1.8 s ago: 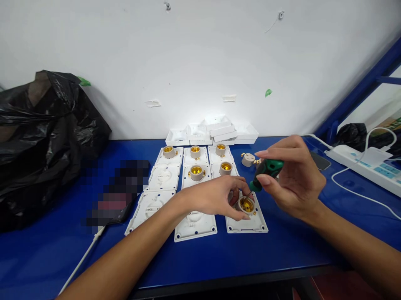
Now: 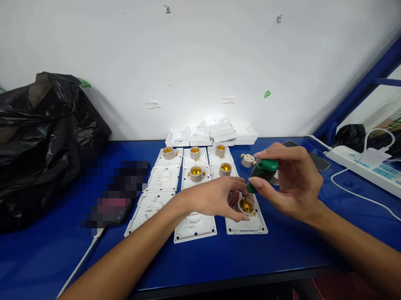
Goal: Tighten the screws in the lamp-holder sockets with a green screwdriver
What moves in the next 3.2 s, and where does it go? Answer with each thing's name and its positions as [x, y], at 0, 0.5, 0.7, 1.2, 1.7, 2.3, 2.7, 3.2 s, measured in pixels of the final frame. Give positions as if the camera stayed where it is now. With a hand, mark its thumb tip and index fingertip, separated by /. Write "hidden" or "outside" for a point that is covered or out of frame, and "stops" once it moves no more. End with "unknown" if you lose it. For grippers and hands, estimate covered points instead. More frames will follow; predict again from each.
right hand: [249, 181]/[259, 155] [252, 183]/[255, 157] [249, 181]/[258, 155] [263, 176]/[253, 148] [254, 180]/[251, 155] [249, 185]/[258, 156] [250, 186]/[259, 161] [257, 178]/[264, 159]

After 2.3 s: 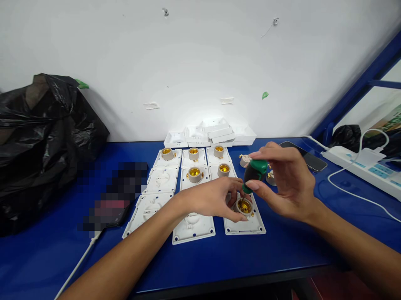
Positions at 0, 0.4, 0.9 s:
right hand: [247, 186]/[255, 157] [248, 186]/[256, 162] [255, 179]/[261, 160]

